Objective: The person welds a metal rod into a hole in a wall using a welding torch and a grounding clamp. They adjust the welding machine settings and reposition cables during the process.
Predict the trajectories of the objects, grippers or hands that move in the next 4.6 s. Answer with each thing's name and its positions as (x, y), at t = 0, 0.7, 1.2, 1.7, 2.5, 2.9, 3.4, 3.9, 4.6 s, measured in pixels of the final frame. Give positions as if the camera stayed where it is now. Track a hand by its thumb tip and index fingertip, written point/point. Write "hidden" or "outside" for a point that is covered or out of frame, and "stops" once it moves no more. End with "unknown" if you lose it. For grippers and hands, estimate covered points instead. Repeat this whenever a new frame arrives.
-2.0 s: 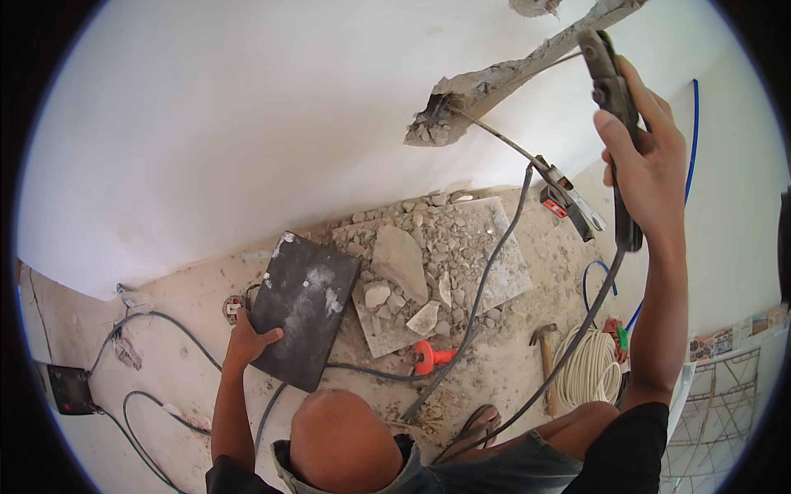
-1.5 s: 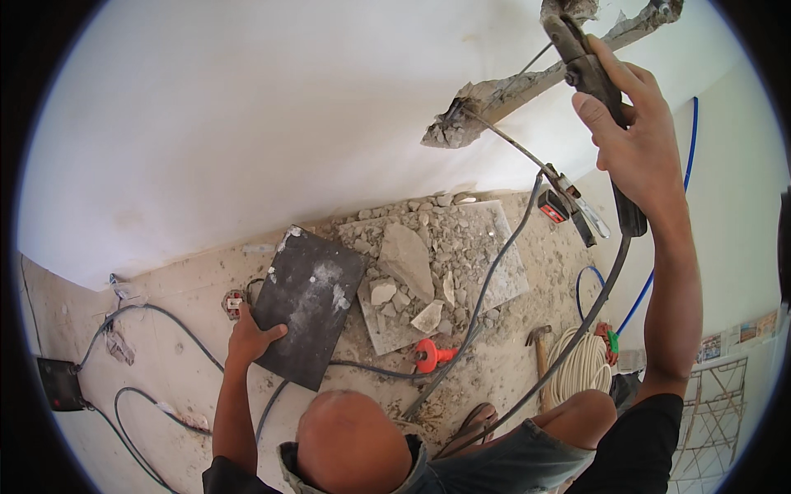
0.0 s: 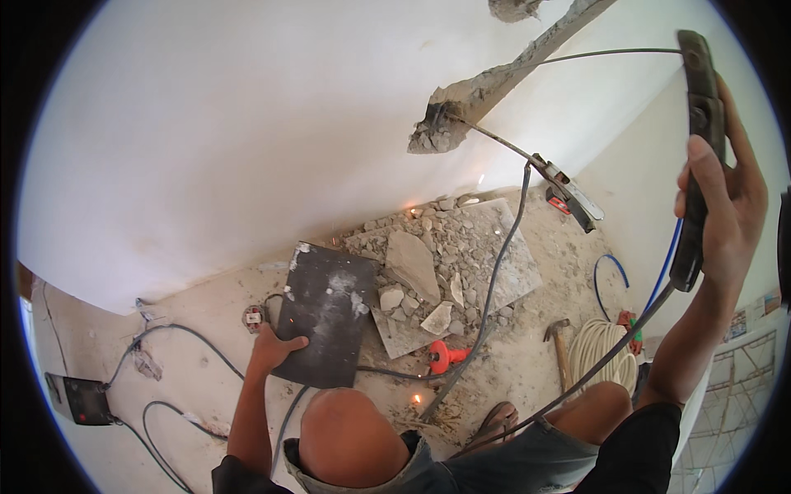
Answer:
black rectangular plate with paint stains: (324, 314) (254, 154) (310, 186) (313, 198) (241, 302) (274, 328) (304, 332) (312, 323) (312, 323)
black welding electrode holder: (701, 154) (557, 194) (560, 199) (559, 207) (655, 274) (553, 293) (547, 292) (556, 286) (556, 286)
left hand: (302, 342)/(271, 328) (281, 417)/(131, 323) (347, 388)/(223, 321) (337, 372)/(232, 317) (232, 358)/(213, 336) (260, 372)/(242, 360) (283, 319)/(266, 302) (460, 208)/(455, 216) (491, 135)/(493, 144)
right hand: (688, 133)/(700, 83) (541, 190)/(574, 159) (546, 195)/(581, 173) (540, 202)/(573, 179) (669, 265)/(664, 254) (568, 293)/(560, 288) (559, 294)/(553, 297) (588, 162)/(576, 168) (578, 221)/(579, 211)

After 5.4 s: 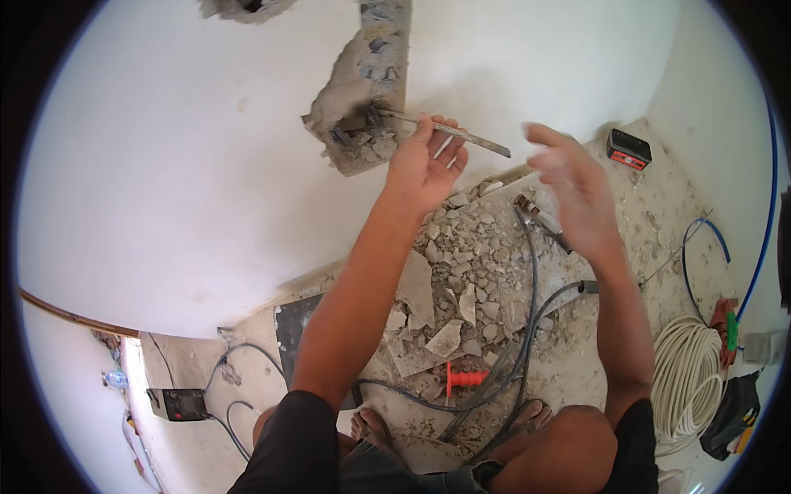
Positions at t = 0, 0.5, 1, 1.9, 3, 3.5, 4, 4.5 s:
thin metal rod: (445, 128) (432, 139) (434, 145) (439, 125) (438, 124) (432, 120) (440, 129) (445, 129)
left hand: (421, 117)/(438, 125) (418, 123)/(426, 131) (422, 134)/(438, 139) (428, 112)/(448, 114) (429, 117)/(440, 117) (452, 98)/(439, 126) (411, 116)/(434, 127) (468, 239)/(455, 238)
right hand: (542, 159)/(532, 141) (459, 171)/(454, 151) (460, 176)/(471, 179) (475, 141)/(483, 141) (479, 141)/(486, 145) (495, 151)/(498, 147) (469, 142)/(488, 145) (631, 288)/(631, 294)

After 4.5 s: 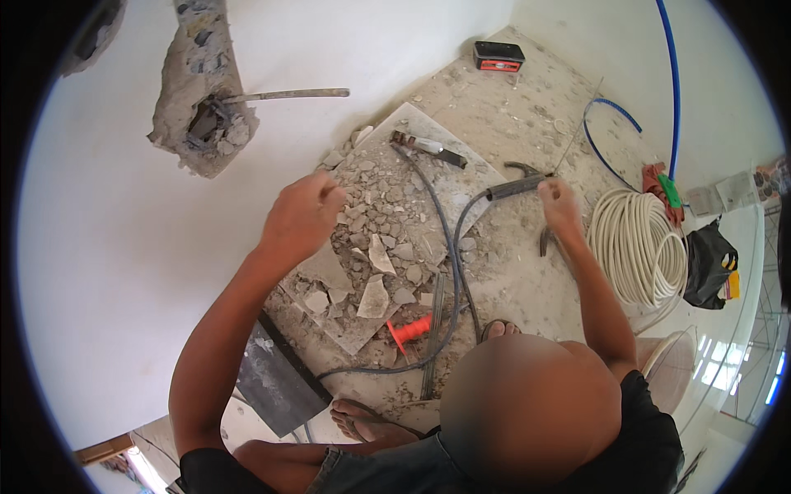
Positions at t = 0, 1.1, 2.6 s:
silver grounding clamp: (429, 148) (413, 154) (321, 118)
left hand: (345, 189)/(333, 194) (404, 195)/(408, 200) (294, 86)/(309, 85)
right hand: (544, 180)/(546, 187) (432, 182)/(440, 166) (398, 130)/(425, 101)

